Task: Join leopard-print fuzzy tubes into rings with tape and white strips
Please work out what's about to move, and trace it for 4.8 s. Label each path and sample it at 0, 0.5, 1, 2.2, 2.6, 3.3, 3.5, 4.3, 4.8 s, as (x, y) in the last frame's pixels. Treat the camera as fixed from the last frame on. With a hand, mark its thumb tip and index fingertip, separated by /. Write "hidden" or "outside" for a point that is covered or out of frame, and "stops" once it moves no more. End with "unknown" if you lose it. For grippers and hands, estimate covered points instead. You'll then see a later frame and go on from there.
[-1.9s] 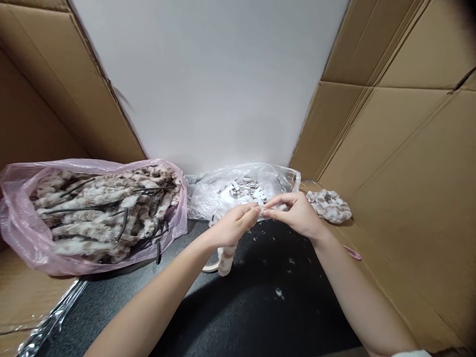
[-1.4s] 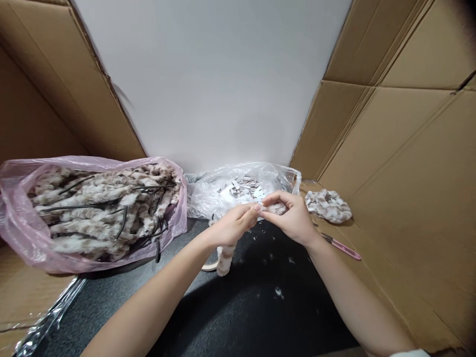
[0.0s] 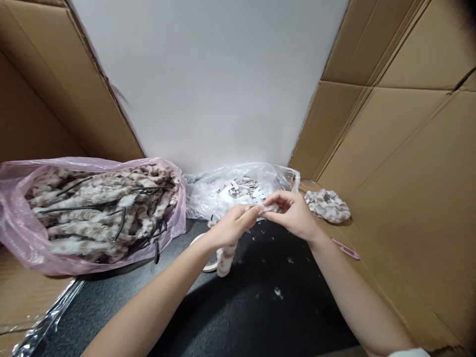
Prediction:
right hand: (259, 213)/(263, 208) (261, 218)/(258, 212) (264, 211)/(265, 207) (258, 217)/(259, 206) (263, 210)/(266, 205) (258, 215)/(261, 209) (255, 216)/(261, 208) (260, 211)/(264, 202) (268, 210)/(277, 197)

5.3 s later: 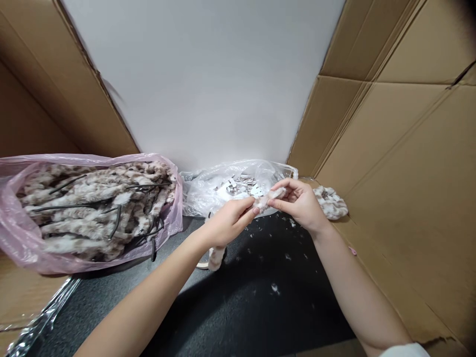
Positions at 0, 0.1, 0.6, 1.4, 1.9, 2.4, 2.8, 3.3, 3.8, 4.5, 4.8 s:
left hand: (260, 208)/(248, 219) (260, 208)/(248, 219) (260, 208)/(247, 219) (262, 205)/(256, 220) (260, 206)/(250, 217) (263, 208)/(257, 220) (262, 206)/(257, 218) (261, 206)/(252, 216) (261, 203)/(251, 215) (257, 199)/(253, 213) (257, 196)/(249, 213)
right hand: (265, 204)/(270, 192) (265, 204)/(271, 192) (262, 209)/(268, 195) (258, 210)/(257, 202) (265, 207)/(266, 198) (260, 211)/(265, 199) (255, 213)/(262, 196) (264, 194)/(258, 196) (259, 197)/(253, 201) (255, 202)/(248, 199) (252, 204)/(243, 200)

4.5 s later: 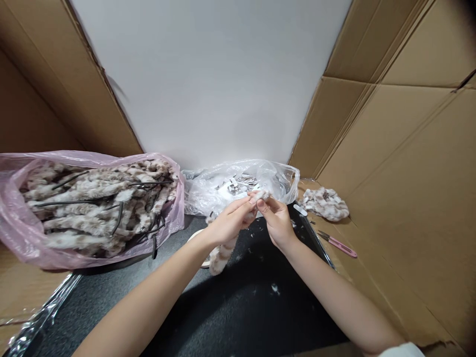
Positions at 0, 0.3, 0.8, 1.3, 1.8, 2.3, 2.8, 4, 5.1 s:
left hand: (259, 199)/(254, 213) (259, 196)/(251, 213) (256, 197)/(250, 212) (256, 198)/(251, 215) (258, 198)/(250, 216) (256, 200)/(248, 214) (253, 196)/(246, 212) (266, 208)/(256, 224) (258, 202)/(249, 217)
right hand: (257, 201)/(250, 199) (254, 204)/(245, 199) (261, 203)/(263, 199) (252, 211)/(256, 208) (250, 210)/(247, 212) (260, 206)/(259, 204) (263, 201)/(262, 200) (253, 215)/(254, 217) (257, 220)/(260, 208)

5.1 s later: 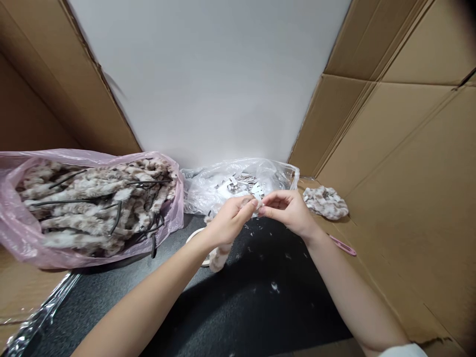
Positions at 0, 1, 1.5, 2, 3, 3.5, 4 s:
leopard-print fuzzy tube: (231, 224) (232, 220) (270, 185) (266, 182) (228, 224) (262, 183) (258, 173)
left hand: (258, 200)/(249, 216) (263, 202)/(254, 218) (243, 191)/(224, 207) (213, 198)/(194, 210) (261, 205)/(241, 223) (217, 185)/(197, 202) (178, 165)/(164, 177)
right hand: (256, 219)/(260, 207) (271, 202)/(275, 196) unknown

